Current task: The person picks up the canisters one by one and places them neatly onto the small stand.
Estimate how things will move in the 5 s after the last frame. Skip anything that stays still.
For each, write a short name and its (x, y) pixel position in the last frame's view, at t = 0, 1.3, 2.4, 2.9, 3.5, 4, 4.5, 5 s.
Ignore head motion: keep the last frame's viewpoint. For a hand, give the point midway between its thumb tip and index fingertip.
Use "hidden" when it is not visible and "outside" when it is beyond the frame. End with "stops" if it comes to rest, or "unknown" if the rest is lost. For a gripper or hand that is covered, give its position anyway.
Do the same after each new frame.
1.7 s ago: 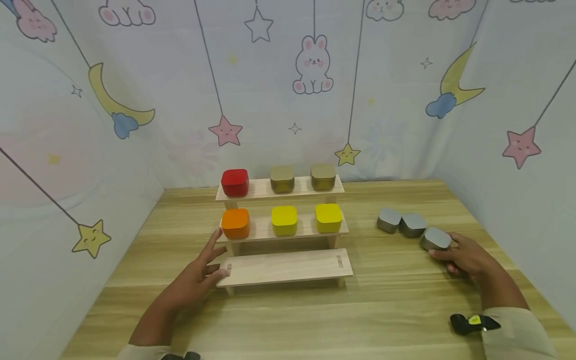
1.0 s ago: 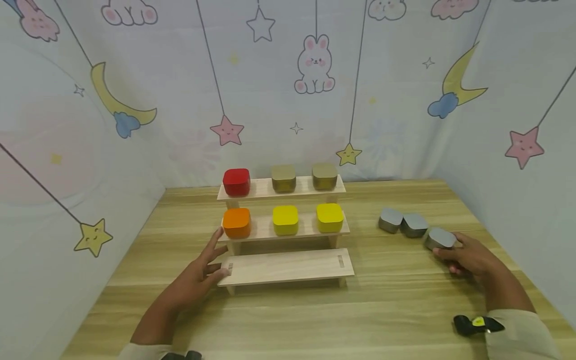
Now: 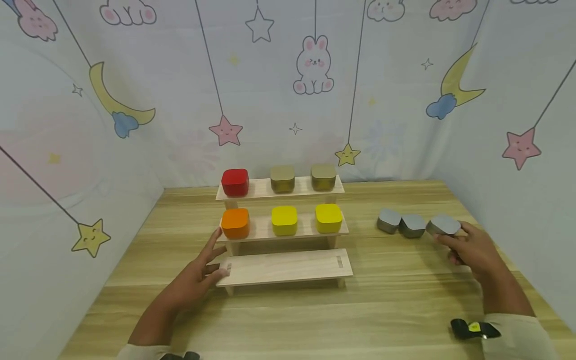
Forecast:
silver square canister: (444, 227) (387, 237) (310, 248) (275, 257) (247, 262) (238, 266) stops
right hand: (427, 229) (378, 241) (304, 256) (270, 262) (243, 266) (238, 270) stops

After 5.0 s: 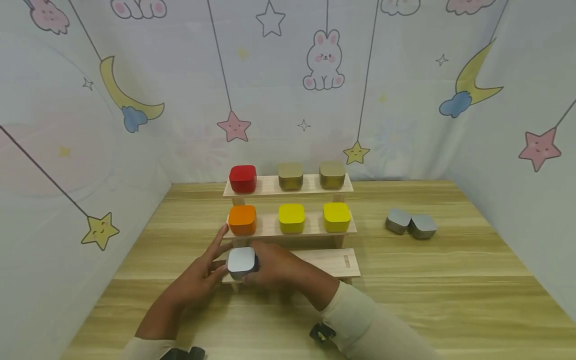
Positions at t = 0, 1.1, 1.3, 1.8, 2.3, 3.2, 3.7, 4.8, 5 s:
right hand: (241, 266) (254, 266) (266, 270) (296, 271) (342, 272) (400, 227) (421, 219) (413, 224) (413, 225)

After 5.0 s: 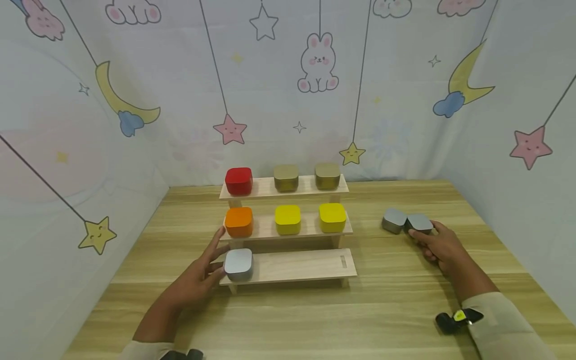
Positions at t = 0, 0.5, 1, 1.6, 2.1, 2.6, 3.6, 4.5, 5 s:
silver square canister: (419, 225) (422, 223) (426, 217) (419, 216) (401, 221) (379, 233) (323, 253) (292, 262) (289, 262)
right hand: (409, 224) (411, 223) (413, 217) (406, 220) (398, 233) (375, 234) (320, 255) (293, 265) (291, 265)

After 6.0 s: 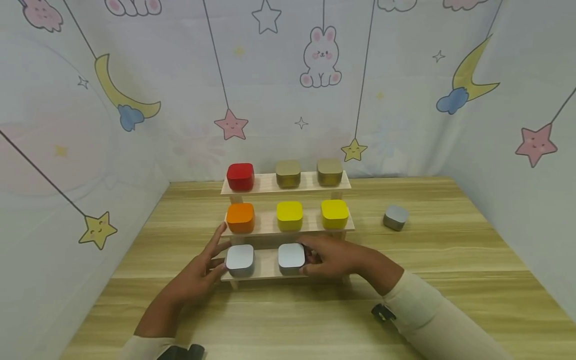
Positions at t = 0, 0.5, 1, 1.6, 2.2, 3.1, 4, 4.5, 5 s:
right hand: (294, 261) (291, 258) (305, 254) (348, 252) (372, 238) (399, 212) (393, 216) stops

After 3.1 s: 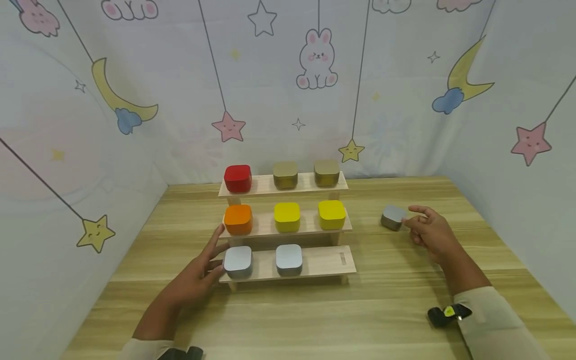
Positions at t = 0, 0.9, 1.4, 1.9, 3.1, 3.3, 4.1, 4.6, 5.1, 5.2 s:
silver square canister: (393, 217) (393, 216) (393, 217) (395, 216) (380, 206) (376, 207) (354, 226) (340, 242) (336, 249) (335, 250)
right hand: (397, 212) (391, 216) (391, 215) (391, 215) (378, 207) (375, 209) (352, 229) (338, 245) (332, 250) (332, 251)

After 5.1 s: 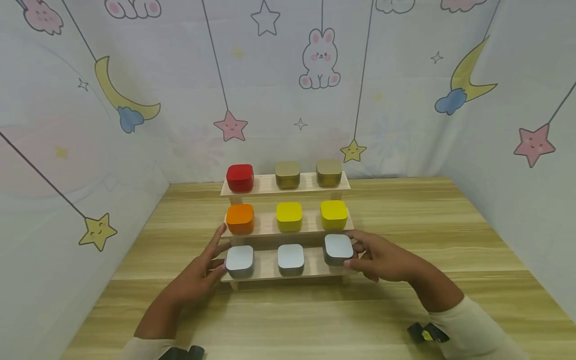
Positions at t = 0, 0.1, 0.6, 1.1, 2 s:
right hand: (334, 250) (334, 251) (335, 257) (334, 258) (337, 261)

